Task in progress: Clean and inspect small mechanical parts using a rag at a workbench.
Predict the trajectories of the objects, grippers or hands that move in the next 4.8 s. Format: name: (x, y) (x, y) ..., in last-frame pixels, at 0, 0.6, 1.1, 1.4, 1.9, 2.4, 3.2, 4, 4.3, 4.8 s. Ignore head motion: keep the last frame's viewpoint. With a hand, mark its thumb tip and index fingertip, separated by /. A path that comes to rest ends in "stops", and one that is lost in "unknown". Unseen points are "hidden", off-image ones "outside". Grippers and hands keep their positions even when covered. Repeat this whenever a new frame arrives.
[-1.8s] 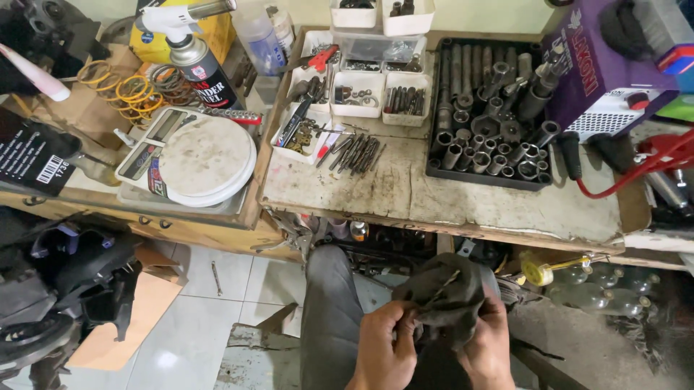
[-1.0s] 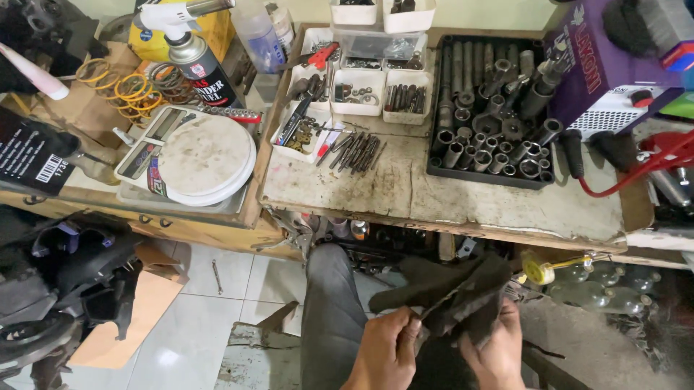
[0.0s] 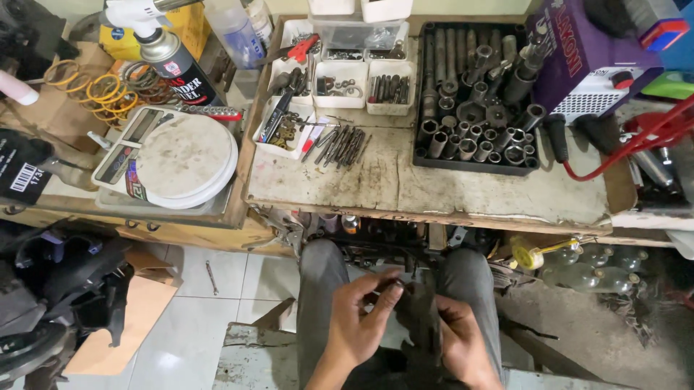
dark grey rag: (419, 314) (419, 323) (430, 313) (421, 301) (422, 310) (412, 314) (413, 301) (433, 343) (443, 336) (443, 333)
silver drill bit: (393, 284) (389, 283) (388, 280) (395, 282) (389, 277) (373, 275) (378, 280) (368, 129) (396, 49) (381, 77)
left hand: (399, 289)/(399, 278) (377, 273)/(387, 275) (377, 277)/(389, 270) (392, 285)/(402, 278) (378, 278)/(387, 264) (374, 277)/(381, 269) (382, 284)/(392, 284) (382, 133)/(377, 128) (398, 50)/(388, 44) (347, 104)/(336, 106)
right hand: (426, 312)/(413, 317) (431, 303)/(417, 315) (438, 313)/(434, 318) (427, 313)/(414, 300) (432, 309)/(423, 299) (425, 313)/(420, 304) (419, 312)/(416, 316) (451, 336)/(443, 336) (462, 344)/(460, 333) (466, 338)/(464, 331)

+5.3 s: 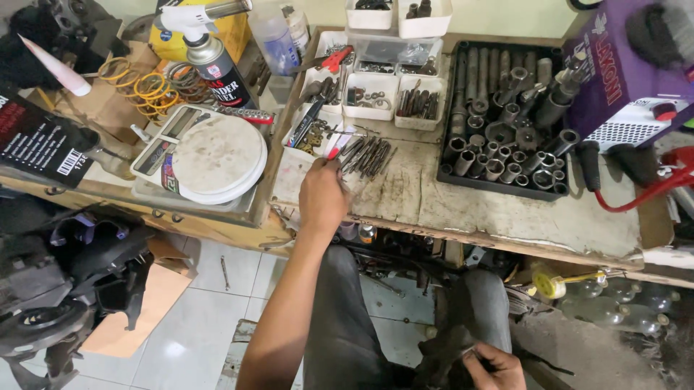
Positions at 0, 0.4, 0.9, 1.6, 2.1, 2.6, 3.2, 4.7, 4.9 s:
dark grey rag: (445, 355) (457, 343) (437, 302) (454, 306) (467, 316) (477, 318) (468, 345) (473, 369) (474, 369)
dark steel bit: hidden (340, 171) (462, 284) (435, 317) (446, 323) (448, 315) (460, 322) (426, 83) hidden
left hand: (338, 180)/(339, 165) (335, 177)/(333, 171) (428, 308)/(433, 296) (443, 328)/(450, 323) (447, 329)/(455, 330) (445, 316)/(445, 323) (459, 328)/(462, 320) (415, 79)/(417, 80) (411, 87)/(414, 83)
right hand: (468, 358)/(464, 348) (479, 343)/(471, 335) (451, 317)/(439, 307) (465, 320)/(455, 317) (480, 322)/(472, 321) (487, 329)/(479, 323) (470, 344)/(464, 358) (484, 381)/(483, 359) (487, 380)/(485, 358)

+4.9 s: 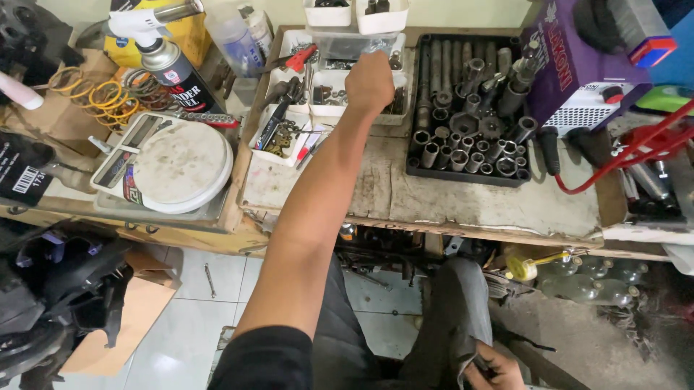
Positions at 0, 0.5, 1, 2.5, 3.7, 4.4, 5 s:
dark grey rag: (455, 358) (460, 356) (455, 365) (437, 304) (451, 314) (444, 307) (440, 321)
long steel tap bit: hidden hidden (332, 163) (424, 292) (432, 273) (432, 310) (436, 293)
left hand: (377, 84)/(381, 80) (330, 157)/(327, 155) (336, 169)/(331, 161) (414, 309)/(421, 306) (426, 293)/(431, 280) (430, 314)/(438, 309) (438, 305)/(436, 290)
right hand: (468, 368)/(465, 347) (467, 357)/(465, 337) (463, 360)/(459, 339) (445, 300)/(434, 297) (469, 305)/(463, 285) (452, 299)/(444, 288) (458, 311)/(451, 292)

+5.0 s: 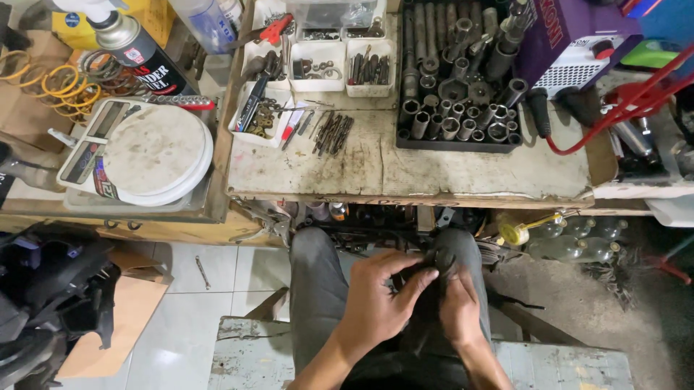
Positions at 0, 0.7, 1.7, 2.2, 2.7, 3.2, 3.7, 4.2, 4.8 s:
dark grey rag: (432, 290) (432, 292) (426, 291) (451, 285) (503, 315) (494, 304) (486, 310) (468, 302) (422, 289)
long steel tap bit: (427, 263) (427, 260) (410, 256) (377, 222) (367, 64) hidden hidden hidden hidden
short steel tap bit: (306, 122) (306, 122) (306, 122) (306, 122) (306, 122) (298, 124) (291, 125) (332, 188) (404, 287)
left hand: (430, 275)/(427, 260) (425, 266)/(426, 260) (410, 260)/(409, 253) (360, 222)/(362, 214) (378, 64)/(382, 70) (309, 129)/(311, 117) (297, 135)/(295, 137) (338, 198)/(340, 194) (407, 296)/(412, 280)
right hand: (449, 278)/(440, 261) (437, 278)/(431, 287) (440, 281)/(432, 262) (482, 283)/(482, 266) (529, 308)/(533, 296) (520, 296)/(526, 284) (509, 298)/(515, 287) (473, 300)/(487, 268) (442, 279)/(432, 281)

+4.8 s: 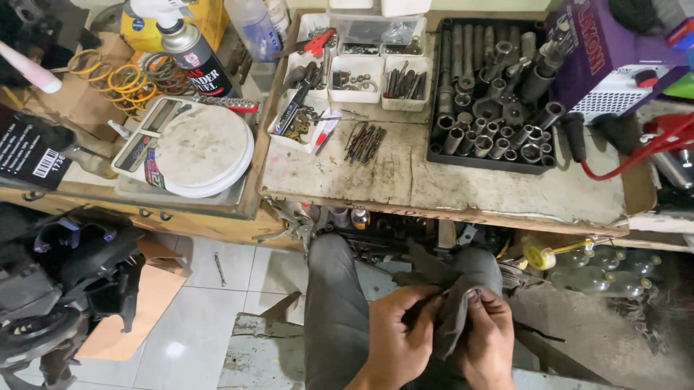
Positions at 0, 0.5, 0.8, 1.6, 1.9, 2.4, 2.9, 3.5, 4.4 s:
dark grey rag: (447, 303) (435, 308) (443, 312) (439, 316) (443, 312) (444, 302) (437, 309) (438, 308) (436, 317)
short steel tap bit: (439, 295) (423, 291) (434, 294) (430, 300) (434, 295) (434, 285) (429, 292) (428, 295) (425, 299)
left hand: (437, 305)/(443, 291) (422, 285)/(420, 304) (429, 303)/(434, 297) (425, 313)/(439, 294) (415, 313)/(445, 288) (430, 308)/(444, 272) (422, 305)/(436, 286) (419, 308)/(437, 285) (423, 297)/(417, 295)
right hand: (469, 295)/(458, 296) (450, 319)/(437, 305) (454, 314)/(441, 294) (442, 312)/(442, 315) (448, 320)/(443, 286) (453, 295)/(441, 295) (438, 307)/(427, 302) (444, 316)/(433, 287) (442, 312)/(444, 323)

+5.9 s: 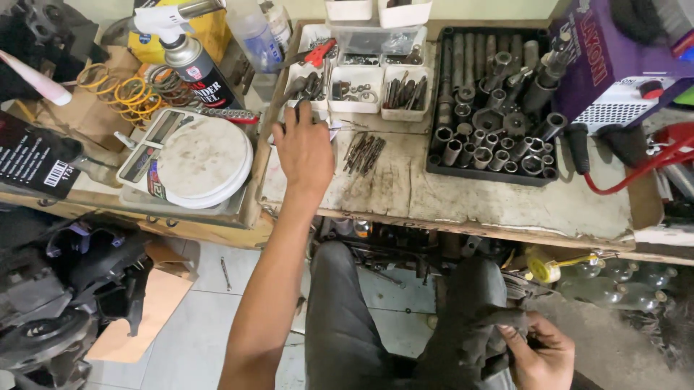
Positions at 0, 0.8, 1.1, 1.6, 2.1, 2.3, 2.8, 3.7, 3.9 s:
dark grey rag: (490, 338) (447, 301) (449, 326) (443, 321) (452, 317) (439, 319) (438, 286) (492, 335) (488, 337)
thin dark drill bit: (332, 129) (426, 287) (427, 295) (431, 296) (430, 290) (420, 279) (431, 288) (364, 94) (405, 86)
left hand: (321, 136)/(319, 132) (393, 287)/(409, 266) (405, 294)/(413, 286) (418, 298)/(423, 290) (421, 299)/(427, 283) (416, 288)/(417, 281) (424, 292)/(416, 297) (375, 92)/(370, 96) (406, 98)/(402, 96)
right hand: (506, 330)/(509, 323) (470, 322)/(459, 284) (470, 327)/(453, 295) (467, 320)/(461, 299) (480, 323)/(469, 298) (463, 312)/(454, 319) (447, 330)/(433, 298) (500, 331)/(501, 318) (502, 333)/(503, 328)

